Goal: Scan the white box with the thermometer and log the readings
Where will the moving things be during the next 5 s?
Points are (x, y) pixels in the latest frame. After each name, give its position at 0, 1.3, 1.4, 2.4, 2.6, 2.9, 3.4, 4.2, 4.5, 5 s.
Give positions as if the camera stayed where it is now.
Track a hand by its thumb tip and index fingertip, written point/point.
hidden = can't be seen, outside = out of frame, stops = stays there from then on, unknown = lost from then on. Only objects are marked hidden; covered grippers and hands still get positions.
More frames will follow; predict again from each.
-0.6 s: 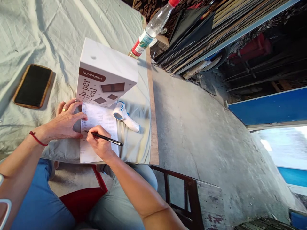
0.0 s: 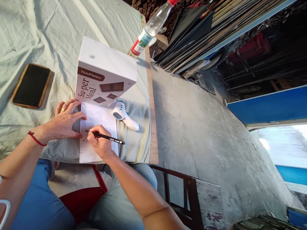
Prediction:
white Super Meal box: (105, 75) (102, 73) (102, 73) (109, 63) (113, 61) (118, 61) (103, 68) (106, 74) stops
white and blue infrared thermometer: (125, 116) (123, 114) (122, 113) (112, 105) (113, 104) (112, 103) (105, 116) (124, 116) (126, 121) (126, 121)
black pen: (106, 137) (101, 124) (101, 124) (101, 124) (101, 124) (101, 124) (101, 124) (101, 124) (99, 128) (110, 137)
right hand: (90, 132)/(91, 134) (123, 121)/(125, 108) (123, 121)/(124, 109) (106, 107)/(101, 107) (107, 106)/(102, 107) (106, 104)/(103, 105) (105, 126)/(109, 117) (113, 128)/(114, 122) (108, 133)/(107, 136) (89, 134)/(89, 132)

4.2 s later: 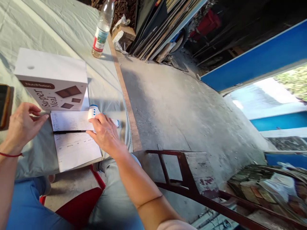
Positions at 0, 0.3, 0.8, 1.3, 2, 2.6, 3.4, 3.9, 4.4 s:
black pen: (72, 132) (72, 136) (78, 143) (72, 148) (73, 148) (74, 149) (79, 146) (89, 139) (79, 132)
left hand: (47, 115)/(38, 113) (46, 122)/(47, 122) (58, 145)/(57, 129) (58, 149)/(58, 130) (59, 147)/(58, 131) (59, 147)/(58, 130) (59, 147)/(58, 130) (50, 138)/(48, 129) unknown
right hand: (88, 131)/(88, 125) (86, 137)/(86, 140) (62, 145)/(63, 143) (60, 147)/(61, 148) (60, 147)/(63, 148) (62, 147)/(63, 148) (63, 145)/(65, 147) (74, 139)/(73, 139) (88, 137)/(89, 138)

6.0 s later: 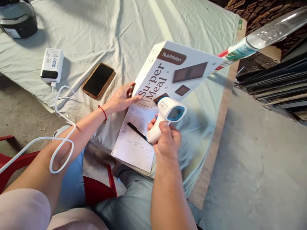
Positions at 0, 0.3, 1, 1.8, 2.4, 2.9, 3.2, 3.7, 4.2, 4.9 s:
white Super Meal box: hidden (177, 72) (186, 66) (178, 70) (175, 73) stops
white and blue infrared thermometer: (165, 119) (164, 117) (198, 116) (177, 132) stops
black pen: (140, 132) (140, 132) (140, 132) (144, 128) (150, 142) (143, 140) (142, 140) (145, 140) (149, 141) (152, 141)
right hand: (160, 120)/(154, 119) (157, 119)/(153, 121) (187, 120)/(182, 116) (154, 135)/(154, 131) (132, 131)/(131, 130) (127, 131)/(126, 133) (126, 131)/(126, 134) (128, 131)/(128, 134) (129, 131)/(128, 134) (130, 131)/(130, 134)

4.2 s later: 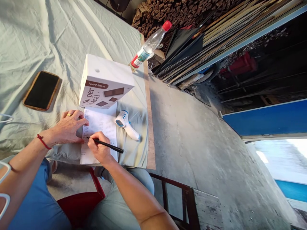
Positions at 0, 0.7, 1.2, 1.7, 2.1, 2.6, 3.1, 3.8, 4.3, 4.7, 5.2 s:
white Super Meal box: (106, 83) (106, 83) (106, 83) (106, 81) (106, 76) (104, 79) (104, 80) (108, 86) (107, 88) stops
white and blue infrared thermometer: (127, 125) (127, 125) (127, 125) (127, 125) (125, 121) (113, 113) (111, 115) (122, 122) (124, 126) stops
black pen: (105, 144) (107, 143) (108, 143) (101, 129) (97, 136) (97, 136) (97, 136) (97, 136) (94, 135) (107, 148) (99, 148)
left hand: (84, 140)/(86, 127) (83, 140)/(86, 127) (82, 139)/(85, 127) (92, 104)/(87, 85) (95, 93)/(88, 85) (94, 99)/(88, 91) (95, 101)/(88, 92) (95, 107)/(85, 84) (76, 117)/(73, 114) (81, 142)/(84, 131) (80, 141)/(83, 131)
right hand: (90, 139)/(91, 141) (91, 139)/(92, 141) (95, 137)/(95, 139) (108, 136)/(105, 136) (123, 127)/(127, 120) (111, 117)/(108, 124) (107, 119)/(105, 121) (120, 129)/(123, 121) (101, 142)/(101, 142) (90, 141)/(91, 140) (86, 140)/(86, 140)

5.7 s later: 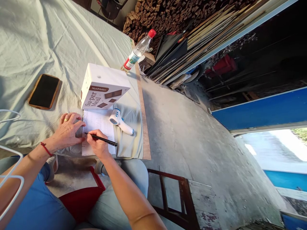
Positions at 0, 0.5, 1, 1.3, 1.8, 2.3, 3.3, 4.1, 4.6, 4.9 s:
black pen: (101, 139) (101, 139) (104, 138) (103, 138) (103, 138) (103, 138) (103, 138) (107, 139) (96, 126) (95, 124)
left hand: (81, 137)/(84, 127) (81, 137)/(84, 127) (82, 135)/(84, 127) (82, 134)/(84, 127) (82, 134)/(84, 127) (82, 134)/(84, 127) (82, 135)/(84, 127) (82, 135)/(83, 127) (84, 107)/(81, 92) (90, 104)/(88, 86)
right hand: (89, 134)/(88, 136) (89, 135)/(89, 136) (91, 134)/(90, 135) (90, 134)/(90, 135) (90, 134)/(90, 136) (90, 134)/(90, 135) (90, 135)/(90, 137) (94, 134)/(93, 135) (106, 132)/(103, 130) (104, 130)/(100, 127)

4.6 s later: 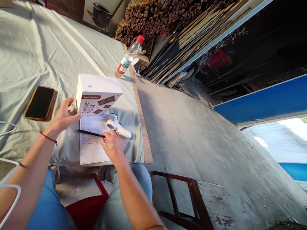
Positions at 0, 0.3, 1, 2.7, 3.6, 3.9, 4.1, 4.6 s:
white and blue infrared thermometer: (118, 127) (118, 127) (125, 118) (118, 124) (119, 132) stops
black pen: (94, 134) (92, 132) (93, 132) (93, 132) (113, 142) (99, 147) stops
left hand: (80, 116)/(76, 101) (86, 113)/(83, 95) unknown
right hand: (104, 138)/(101, 136) (102, 137)/(98, 133) (121, 126)/(127, 118) (115, 132)/(120, 125) (98, 140)/(97, 141) (87, 144)/(86, 145) stops

